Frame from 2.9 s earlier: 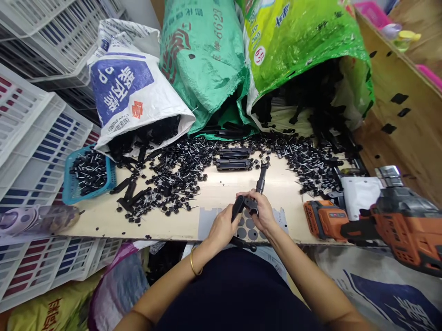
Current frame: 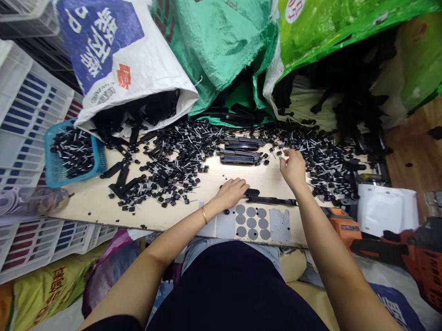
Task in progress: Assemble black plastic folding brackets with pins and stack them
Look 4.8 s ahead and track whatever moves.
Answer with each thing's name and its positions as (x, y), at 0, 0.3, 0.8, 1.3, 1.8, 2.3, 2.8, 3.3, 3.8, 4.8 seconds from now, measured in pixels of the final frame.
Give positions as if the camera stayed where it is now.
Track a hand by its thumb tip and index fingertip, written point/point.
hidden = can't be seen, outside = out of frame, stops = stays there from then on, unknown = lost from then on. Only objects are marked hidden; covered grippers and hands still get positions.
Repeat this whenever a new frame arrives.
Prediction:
black plastic folding bracket: (257, 197) (252, 196) (252, 196) (252, 196) (251, 194) (252, 196) (254, 196) (253, 193) (245, 204) (250, 206)
metal pin with black head: (282, 154) (288, 158) (278, 181) (261, 195) (258, 198) hidden hidden hidden hidden hidden
metal pin with black head: hidden hidden (207, 167) (206, 173) (218, 182) (226, 191) hidden hidden hidden hidden
left hand: (246, 197)/(250, 190) (214, 174)/(218, 167) (207, 168)/(208, 168) (210, 175)/(209, 171) (218, 183)/(216, 179) (226, 192)/(227, 191) (231, 201)/(224, 183) (228, 197)/(224, 181) (238, 222)/(241, 205) (245, 202)/(254, 210)
right hand: (280, 160)/(279, 154) (287, 156)/(284, 153) (276, 180)/(276, 179) (264, 194)/(262, 191) (260, 200)/(256, 195) (261, 207)/(257, 195) (260, 210)/(260, 194) (262, 203)/(257, 190) (258, 212)/(245, 202) (263, 191)/(254, 201)

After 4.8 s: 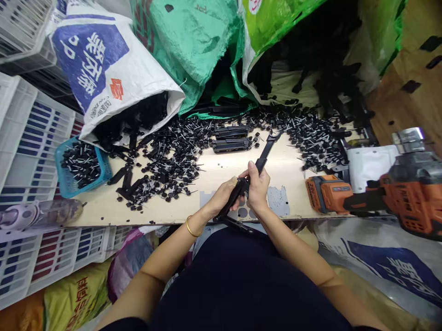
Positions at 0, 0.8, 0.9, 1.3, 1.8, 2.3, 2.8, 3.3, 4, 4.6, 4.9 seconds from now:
black plastic folding bracket: (245, 184) (237, 183) (236, 184) (252, 172) (246, 183) (233, 219) (248, 201) (238, 167) (232, 159) (235, 148) (226, 152)
black plastic bracket channel body: hidden hidden hidden hidden hidden hidden hidden hidden hidden (227, 95) (259, 175)
left hand: (236, 175)/(248, 185) (226, 180)/(246, 177) (224, 179)/(245, 177) (245, 202)/(240, 169) (235, 202)/(233, 186) (230, 235)/(237, 209) (254, 206)/(247, 176) (249, 174)/(249, 155) (247, 160)/(245, 140) (246, 154)/(240, 129) (154, 129)/(146, 123)
right hand: (250, 161)/(245, 174) (237, 163)/(239, 174) (236, 164)/(239, 175) (268, 146)/(262, 160) (263, 183)/(261, 174) (235, 235)/(252, 235) (244, 175)/(233, 175) (257, 147)/(258, 139) (274, 138)/(271, 132) (236, 103)/(238, 97) (264, 177)/(269, 177)

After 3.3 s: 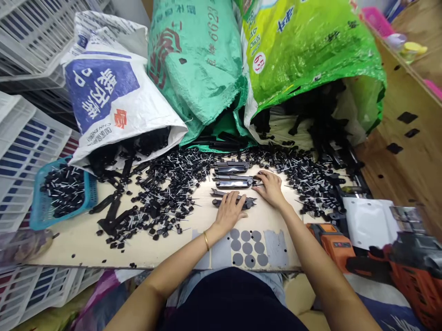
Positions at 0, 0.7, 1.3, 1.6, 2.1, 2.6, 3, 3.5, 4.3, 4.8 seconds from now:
black plastic folding bracket: (233, 202) (228, 194) (232, 184) (222, 188) stops
black plastic bracket channel body: hidden hidden (226, 134) (255, 217) (245, 223) (240, 228) (243, 232) (242, 223) (237, 232) (243, 227)
short black plastic bracket link: hidden hidden hidden hidden (171, 192) (230, 231) (229, 228) (232, 222) (227, 228) (226, 225)
left hand: (245, 213)/(245, 194) (244, 198)/(243, 178) (243, 194)/(238, 167) (151, 160)/(143, 153) (169, 197)/(171, 188) (228, 235)/(229, 227) (232, 231)/(227, 229) (232, 225)/(231, 214) (232, 233)/(231, 220) (231, 228)/(227, 212)
right hand: (254, 184)/(255, 175) (271, 178)/(267, 171) (235, 142)/(237, 137) (260, 221)/(266, 220) (242, 226)/(245, 221) (239, 231)/(238, 219) (243, 234)/(241, 221) (241, 226)/(239, 214) (229, 242)/(229, 241) (241, 229)/(245, 215)

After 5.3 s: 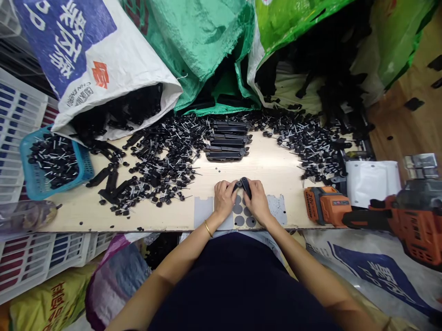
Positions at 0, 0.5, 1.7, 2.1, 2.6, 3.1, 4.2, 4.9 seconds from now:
black plastic bracket channel body: (247, 188) (246, 189) (244, 189) (245, 189) (246, 189) (245, 190) (241, 196) (241, 198)
short black plastic bracket link: (236, 186) (237, 184) (237, 188) (238, 188) (228, 190) (228, 190) (241, 228) (248, 231)
forked black plastic bracket arm: hidden hidden hidden hidden hidden (311, 101) (264, 168) (268, 167)
left hand: (238, 188)/(237, 181) (236, 183)/(236, 177) (239, 189)/(239, 178) (238, 189)/(240, 178) (233, 190)/(229, 172) (223, 186)/(223, 171) (248, 203)/(245, 197) (243, 204)/(243, 195)
right hand: (246, 191)/(243, 178) (245, 193)/(242, 178) (244, 194)/(239, 180) (244, 194)/(239, 179) (295, 96)/(301, 90) (333, 101)/(332, 102) (253, 182)/(253, 182) (251, 181)/(253, 180)

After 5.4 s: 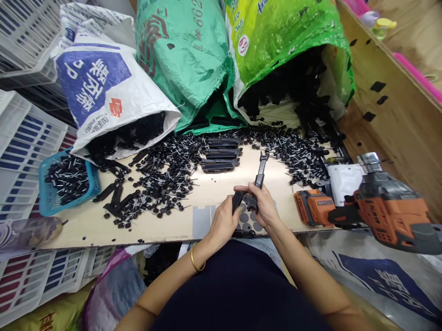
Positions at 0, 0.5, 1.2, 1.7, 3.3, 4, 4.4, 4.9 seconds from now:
black plastic bracket channel body: (237, 200) (235, 203) (234, 209) (234, 216) (224, 193) stops
forked black plastic bracket arm: (260, 175) (254, 179) (249, 184) (249, 188) (253, 188) (251, 190) (255, 188) (259, 188)
metal pin with black head: hidden hidden hidden hidden hidden (246, 182) (240, 184) (239, 191)
metal pin with black head: hidden hidden hidden hidden hidden (191, 177) (195, 188) (203, 193)
left hand: (240, 206)/(239, 201) (238, 211)/(236, 206) (236, 220)/(235, 210) (233, 228)/(233, 218) (201, 186)/(208, 179) (188, 184)/(192, 182) (197, 190)/(197, 185) (203, 193)/(206, 189)
right hand: (249, 182)/(251, 186) (244, 186)/(243, 191) (240, 192)/(239, 197) (238, 195)/(238, 201) unknown

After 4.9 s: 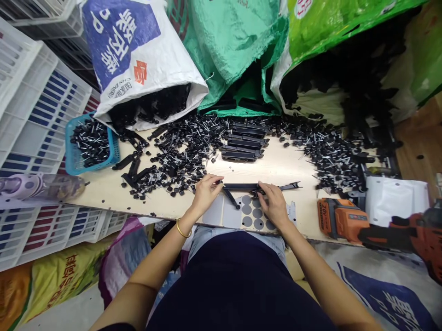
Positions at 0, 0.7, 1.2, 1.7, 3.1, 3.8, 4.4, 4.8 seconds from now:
black plastic bracket channel body: (240, 187) (242, 188) (239, 185) (238, 185) (239, 183) (254, 195) (242, 213) (238, 210)
short black plastic bracket link: (231, 198) (230, 198) (228, 188) (228, 183) (229, 194) (236, 215) (245, 240) (241, 236)
forked black plastic bracket arm: (282, 188) (282, 194) (276, 196) (271, 196) (276, 194) (282, 167) (276, 176) (270, 177)
left hand: (221, 183)/(225, 178) (228, 187)/(232, 180) (232, 197)/(219, 178) (230, 192)/(219, 175) (231, 182)/(233, 176) (261, 203)/(259, 201) (247, 192)/(255, 209) (242, 193)/(251, 201)
right hand: (260, 193)/(256, 181) (261, 198)/(255, 185) (236, 190)/(228, 175) (234, 185)/(224, 172) (248, 194)/(240, 182) (272, 168)/(265, 183) (262, 178)/(253, 190) (256, 177)/(247, 190)

